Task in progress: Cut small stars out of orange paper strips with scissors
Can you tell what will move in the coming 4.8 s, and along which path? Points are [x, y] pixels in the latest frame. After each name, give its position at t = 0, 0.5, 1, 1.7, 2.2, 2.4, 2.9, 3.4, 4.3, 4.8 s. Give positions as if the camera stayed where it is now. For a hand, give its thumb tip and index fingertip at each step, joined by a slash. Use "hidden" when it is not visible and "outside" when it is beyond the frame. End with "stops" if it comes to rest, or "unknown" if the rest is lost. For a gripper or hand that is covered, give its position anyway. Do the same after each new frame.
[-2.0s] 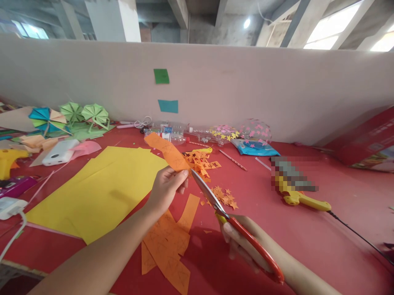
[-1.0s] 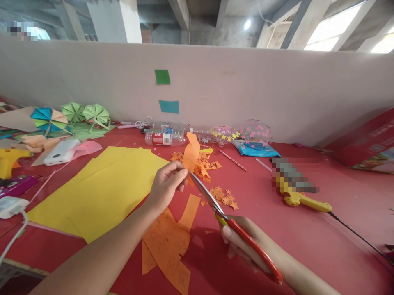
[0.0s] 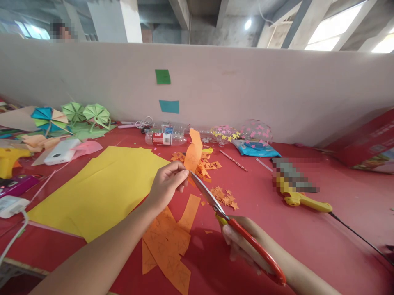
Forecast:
orange paper strip: [193, 152] [193, 153] [191, 152] [176, 156] [175, 155] [178, 153] [202, 157] [199, 150] [205, 160] [208, 163]
left hand: [187, 171]/[185, 181] [187, 171]/[184, 181] [187, 172]/[184, 181] [190, 177]/[190, 186] [190, 177]/[188, 190] [187, 174]/[187, 186] [184, 166]/[185, 171] [189, 171]/[190, 179] [186, 173]/[186, 183] [187, 176]/[188, 184]

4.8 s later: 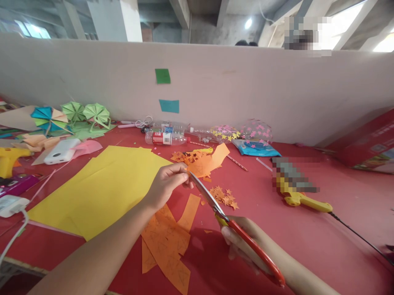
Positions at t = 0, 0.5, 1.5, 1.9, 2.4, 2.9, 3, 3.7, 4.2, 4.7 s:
red-handled scissors: [229, 221] [230, 221] [230, 222] [230, 221] [228, 221] [229, 219] [229, 220] [230, 221] [228, 220] [239, 200]
orange paper strip: [208, 162] [218, 168] [222, 179] [222, 181] [220, 173] [198, 164] [198, 166] [199, 172] [201, 167] [201, 167]
left hand: [187, 176]/[188, 184] [188, 171]/[190, 179] [189, 173]/[188, 180] [188, 173]/[187, 181] [187, 172]/[189, 181] [191, 174]/[190, 186] [192, 175]/[189, 187] [192, 176]/[191, 187] [191, 176]/[191, 188] [215, 215]/[212, 228]
right hand: [213, 226]/[230, 243] [213, 224]/[231, 241] [213, 227]/[232, 242] [214, 224]/[234, 240] [214, 224]/[230, 241] [218, 224]/[229, 243] [220, 224]/[228, 244] [213, 223]/[229, 245] [212, 223]/[227, 242] [224, 203]/[226, 230]

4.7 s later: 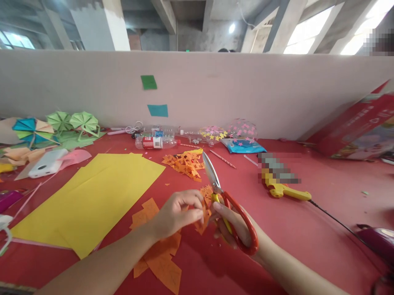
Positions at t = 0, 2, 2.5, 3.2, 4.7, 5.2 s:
red-handled scissors: [224, 197] [225, 196] [232, 192] [219, 209] stops
orange paper strip: [191, 167] [205, 188] [201, 177] [181, 162] stops
left hand: [202, 213]/[199, 225] [212, 199]/[213, 201] [205, 189]/[204, 198] [181, 171]/[182, 179] [181, 171]/[179, 179] [180, 171]/[178, 179]
right hand: [211, 200]/[215, 226] [210, 210]/[220, 215] [219, 195]/[228, 212] [208, 221]/[226, 230] [207, 216]/[222, 232] [206, 216]/[222, 230]

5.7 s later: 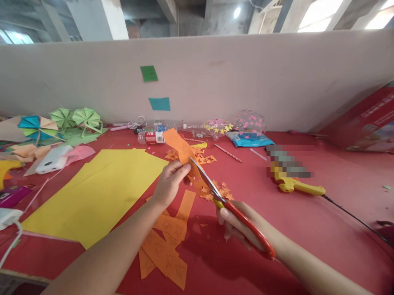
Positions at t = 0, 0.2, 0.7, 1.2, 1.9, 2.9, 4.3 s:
orange paper strip: [182, 152] [182, 153] [182, 152] [189, 148] [191, 153] [188, 160] [188, 163]
left hand: [190, 165]/[193, 175] [190, 165]/[194, 176] [190, 165]/[192, 176] [183, 159]/[185, 168] [184, 161]/[180, 168] [184, 161]/[185, 181] [182, 164]/[181, 178]

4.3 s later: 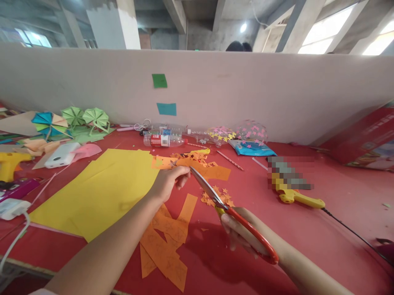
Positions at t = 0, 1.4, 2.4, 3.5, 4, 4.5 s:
left hand: [187, 168]/[186, 181] [196, 169]/[195, 183] [195, 170]/[196, 183] [188, 166]/[188, 175] [190, 167]/[190, 177] [188, 164]/[187, 175]

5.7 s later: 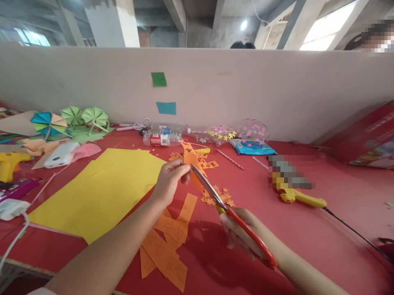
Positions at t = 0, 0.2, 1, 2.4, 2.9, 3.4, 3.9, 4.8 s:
orange paper strip: [191, 161] [191, 161] [193, 165] [196, 168] [191, 162] [193, 166] [192, 166] [198, 159]

